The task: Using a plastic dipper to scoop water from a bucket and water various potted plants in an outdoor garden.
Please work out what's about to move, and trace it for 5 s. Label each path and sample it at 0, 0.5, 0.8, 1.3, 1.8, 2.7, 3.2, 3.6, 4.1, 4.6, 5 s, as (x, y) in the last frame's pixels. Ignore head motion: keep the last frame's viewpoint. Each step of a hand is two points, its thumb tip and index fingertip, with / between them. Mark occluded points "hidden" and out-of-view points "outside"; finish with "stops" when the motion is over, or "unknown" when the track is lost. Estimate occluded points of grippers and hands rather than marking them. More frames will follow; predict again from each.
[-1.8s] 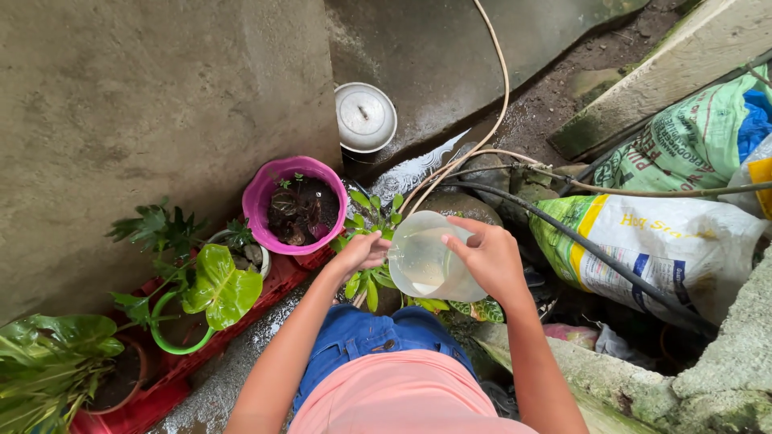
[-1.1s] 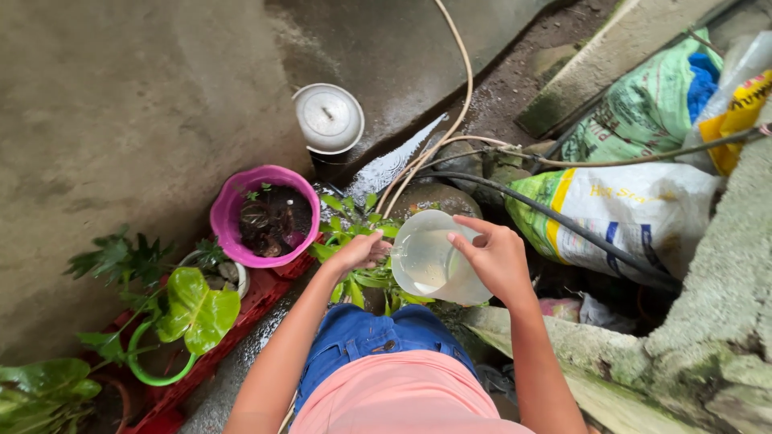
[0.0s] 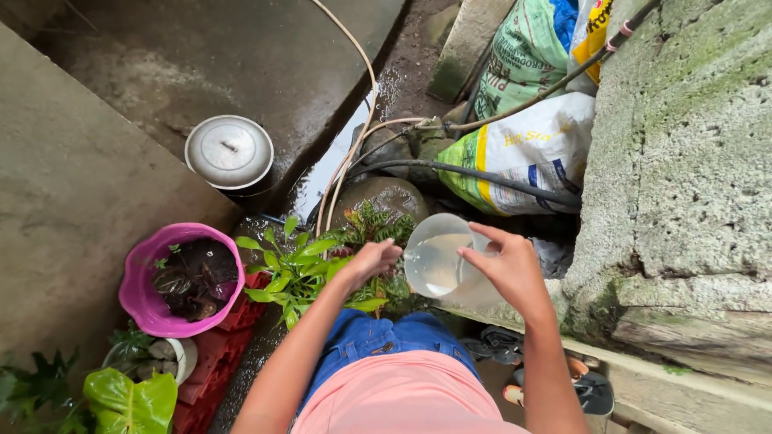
translucent plastic dipper: (449, 258) (453, 249) (460, 245) (483, 236) (478, 231) (361, 235) (303, 242) (307, 247) (363, 244) (435, 234) (474, 232)
left hand: (389, 238)/(399, 248) (393, 233)/(404, 243) (398, 220)/(415, 238) (403, 209)/(422, 233) (412, 208)/(428, 236) (305, 222)/(337, 237) (250, 233)/(289, 240) (270, 239)/(313, 256) (317, 224)/(351, 239) (373, 212)/(388, 222) (403, 208)/(424, 237)
right hand: (462, 252)/(474, 224) (467, 242)/(471, 212) (473, 237)/(479, 209) (497, 225)/(504, 200) (488, 220)/(494, 196) (360, 227)/(360, 196) (301, 233)/(299, 200) (308, 238)/(309, 204) (360, 238)/(364, 206) (432, 227)/(438, 197) (469, 224)/(476, 198)

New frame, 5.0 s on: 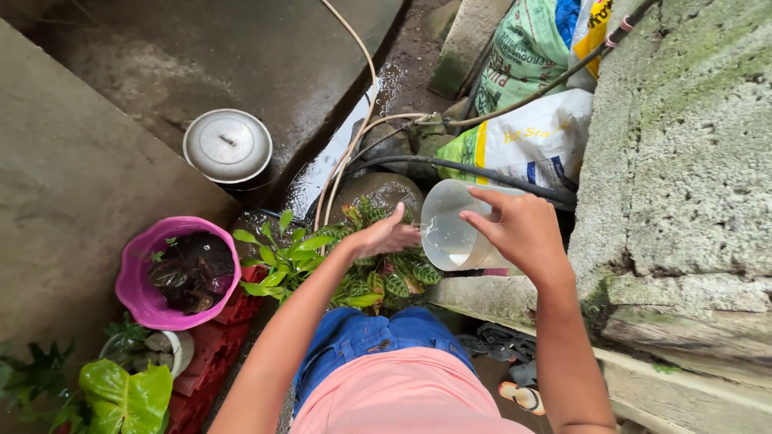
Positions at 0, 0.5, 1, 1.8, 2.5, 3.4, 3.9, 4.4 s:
translucent plastic dipper: (468, 225) (471, 224) (407, 229) (300, 246) (340, 242) (460, 239) (467, 229) (454, 221)
left hand: (399, 202)/(421, 231) (393, 196)/(416, 218) (335, 211)/(369, 230) (257, 235)/(301, 259) (291, 219)/(326, 237) (387, 207)/(409, 234) (389, 200)/(415, 222) (382, 196)/(410, 218)
right hand: (462, 217)/(470, 191) (465, 215)/(472, 189) (396, 224)/(397, 197) (282, 250)/(280, 219) (323, 247)/(322, 218) (438, 243)/(442, 215) (444, 235)/(447, 206) (432, 231)/(432, 201)

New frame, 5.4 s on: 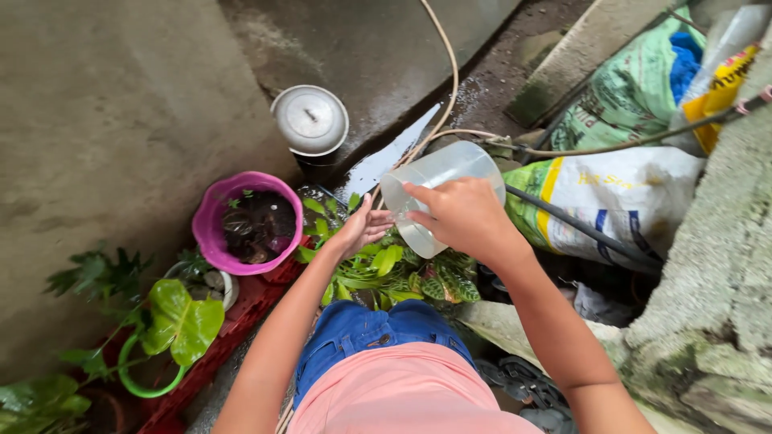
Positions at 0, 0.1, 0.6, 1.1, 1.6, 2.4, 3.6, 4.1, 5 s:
translucent plastic dipper: (440, 193) (422, 189) (383, 166) (427, 183) (411, 238) outside outside outside outside
left hand: (367, 194)/(390, 212) (353, 194)/(376, 212) (340, 201)/(360, 217) (369, 201)/(380, 192) (368, 227)/(374, 228) outside outside outside outside
right hand: (410, 216)/(407, 187) (392, 218)/(388, 188) (358, 223)/(344, 198) (410, 206)/(407, 177) (437, 227)/(433, 209) (191, 433)/(180, 407) outside outside outside

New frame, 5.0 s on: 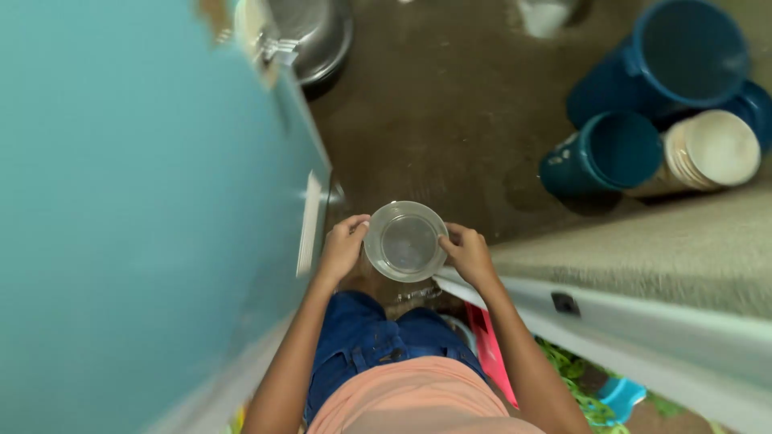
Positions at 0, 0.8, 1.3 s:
translucent plastic dipper: (407, 241) (539, 76) outside
left hand: (365, 223)/(367, 217) (528, 39)/(525, 45) outside
right hand: (439, 236)/(438, 225) (564, 88)/(562, 89) outside

